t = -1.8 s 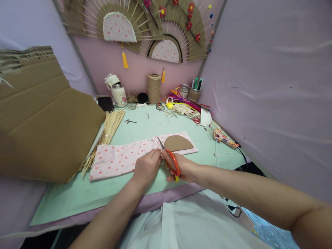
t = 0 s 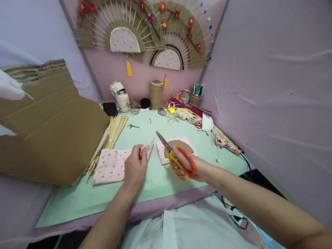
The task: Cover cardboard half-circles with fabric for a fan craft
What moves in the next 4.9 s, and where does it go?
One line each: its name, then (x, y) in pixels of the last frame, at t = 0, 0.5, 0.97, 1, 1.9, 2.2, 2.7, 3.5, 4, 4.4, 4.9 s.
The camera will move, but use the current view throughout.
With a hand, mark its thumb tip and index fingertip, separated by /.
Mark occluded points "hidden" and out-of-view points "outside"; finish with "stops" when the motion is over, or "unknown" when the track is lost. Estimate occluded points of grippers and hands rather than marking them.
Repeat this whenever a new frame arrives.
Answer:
red and yellow scissors: (172, 153) (186, 140) (189, 143) (188, 142) (193, 136) (197, 137) stops
long pink dotted fabric strip: (116, 164) (104, 104) (121, 119) (123, 121) (144, 119) (163, 118) (161, 71) (160, 77) stops
left hand: (147, 151)/(148, 150) (87, 89)/(85, 94) (102, 99)/(102, 97) (106, 102)/(106, 101) (139, 121)/(134, 119) (167, 122)/(165, 121) (152, 128)/(149, 128) (154, 132)/(154, 131) (157, 135)/(158, 134) (162, 141)/(159, 136) (164, 141)/(162, 138)
right hand: (168, 144)/(173, 162) (193, 134)/(187, 149) (198, 138)/(193, 152) (198, 138)/(192, 153) (191, 133)/(192, 130) (165, 116)/(163, 116) (165, 68)/(162, 65) (150, 80)/(154, 80) (166, 96)/(166, 96) (180, 140)/(180, 133) (176, 145)/(177, 137)

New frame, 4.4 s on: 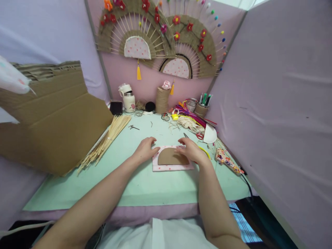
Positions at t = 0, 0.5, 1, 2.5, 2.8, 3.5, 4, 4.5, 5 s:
red and yellow scissors: (202, 149) (202, 149) (202, 149) (202, 149) (202, 149) (194, 148) (194, 148) (195, 146) (178, 162)
brown cardboard half-circle: (172, 157) (172, 157) (172, 158) (169, 129) stops
pink dotted fabric rectangle: (171, 160) (171, 160) (170, 163) (171, 150) (168, 161) (152, 135) (146, 131) stops
left hand: (158, 148)/(157, 142) (161, 148)/(159, 144) (160, 148)/(159, 147) (157, 148)/(159, 147) (164, 156)/(170, 151) (145, 129)/(152, 126) (139, 126)/(144, 121) (138, 126)/(143, 122) (136, 125)/(141, 122)
right hand: (176, 150)/(178, 142) (172, 154)/(175, 146) (174, 157)/(176, 149) (182, 135)/(182, 135) (170, 135)/(168, 133) (198, 156)/(200, 154) (200, 156)/(201, 157) (196, 152)/(191, 155) (205, 158)/(169, 171)

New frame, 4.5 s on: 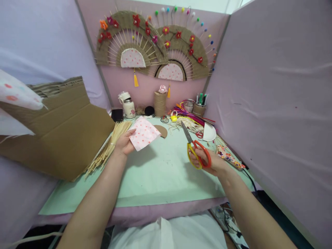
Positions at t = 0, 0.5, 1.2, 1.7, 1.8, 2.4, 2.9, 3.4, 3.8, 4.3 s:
red and yellow scissors: (193, 145) (176, 161) (174, 155) (179, 156) (179, 156) (180, 163) (181, 164) (178, 162) (178, 158) (178, 161)
pink dotted fabric rectangle: (144, 133) (143, 133) (148, 135) (150, 134) (150, 134) (149, 135) (149, 136) (152, 138) stops
left hand: (137, 130)/(142, 126) (136, 130)/(141, 126) (141, 134)/(147, 127) (141, 137)/(145, 128) (140, 137)/(145, 128) (140, 137)/(145, 127) (139, 138)/(144, 127) (142, 141)/(147, 130) stops
right hand: (193, 150)/(189, 154) (200, 155)/(168, 170) (194, 149)/(164, 163) (195, 149)/(173, 164) (195, 149)/(174, 165) (191, 156)/(176, 172) (199, 157)/(175, 176) (198, 153)/(170, 172) (193, 151)/(170, 168) (189, 155)/(174, 171)

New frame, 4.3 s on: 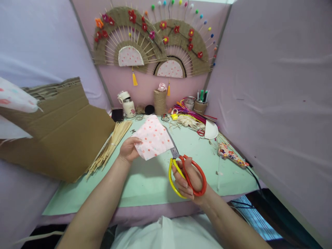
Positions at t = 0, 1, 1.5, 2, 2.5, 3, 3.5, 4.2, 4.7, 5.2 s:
red and yellow scissors: (179, 160) (180, 158) (181, 155) (183, 157) (183, 154) (182, 154) (182, 154) (184, 156) (186, 154) (195, 148)
pink dotted fabric rectangle: (153, 138) (157, 143) (160, 142) (159, 143) (160, 147) (159, 140) (161, 142) (162, 148) (165, 148) (164, 150)
left hand: (142, 141)/(148, 128) (147, 146)/(155, 132) (149, 146)/(159, 133) (148, 147)/(157, 131) (149, 153)/(159, 143) (145, 138)/(153, 135) (148, 133)/(159, 132) (150, 138)/(160, 138) (152, 140)/(163, 138) (152, 140)/(162, 138)
right hand: (189, 154)/(174, 171) (197, 149)/(171, 168) (197, 148)/(173, 164) (196, 151)/(173, 167) (202, 147)/(179, 175) (198, 150)/(176, 171) (194, 153)/(181, 182) (201, 155)/(176, 174) (196, 154)/(181, 176) (198, 145)/(187, 158)

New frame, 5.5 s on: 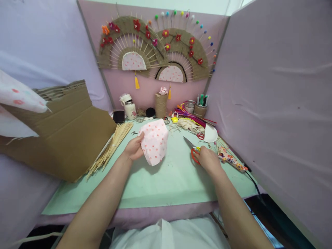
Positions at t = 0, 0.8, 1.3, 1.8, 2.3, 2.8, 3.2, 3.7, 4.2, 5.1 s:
pink dotted fabric rectangle: (155, 141) (152, 139) (154, 135) (161, 143) (158, 142) (166, 134) (157, 161) (157, 153) (153, 149) (152, 144)
left hand: (145, 132)/(154, 131) (141, 130)/(150, 128) (142, 130)/(144, 128) (159, 137)/(158, 136) (152, 136)/(153, 136) (131, 128)/(116, 121) (151, 136)/(158, 146) (155, 143)/(156, 141) (151, 138)/(154, 136) (146, 137)/(152, 133)
right hand: (195, 152)/(199, 153) (161, 131)/(164, 134) (167, 129)/(167, 130) (160, 135)/(165, 132) (160, 136)/(163, 134) (170, 130)/(171, 129) (157, 145)/(158, 142) (157, 139)/(158, 135) (169, 129)/(171, 132) (169, 130)/(169, 132)

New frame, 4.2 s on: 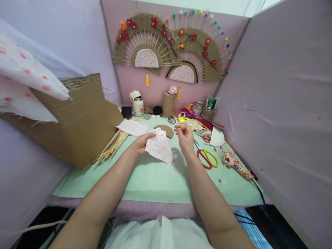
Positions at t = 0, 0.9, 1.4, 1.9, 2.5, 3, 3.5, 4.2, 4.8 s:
pink dotted fabric rectangle: (159, 146) (158, 141) (158, 141) (158, 138) (153, 138) (151, 136) (153, 138) (159, 139) (159, 154)
left hand: (158, 135)/(161, 134) (153, 133)/(159, 130) (152, 132)/(159, 129) (152, 131)/(158, 129) (154, 130)/(152, 129) (153, 132)/(151, 131) (154, 133)/(151, 134) (155, 133)/(160, 131) (152, 145)/(151, 142)
right hand: (177, 128)/(179, 131) (177, 129)/(177, 131) (168, 133)/(168, 130) (175, 129)/(175, 131) (159, 140)/(160, 140) (155, 145)/(153, 146) (157, 147)/(155, 149) unknown

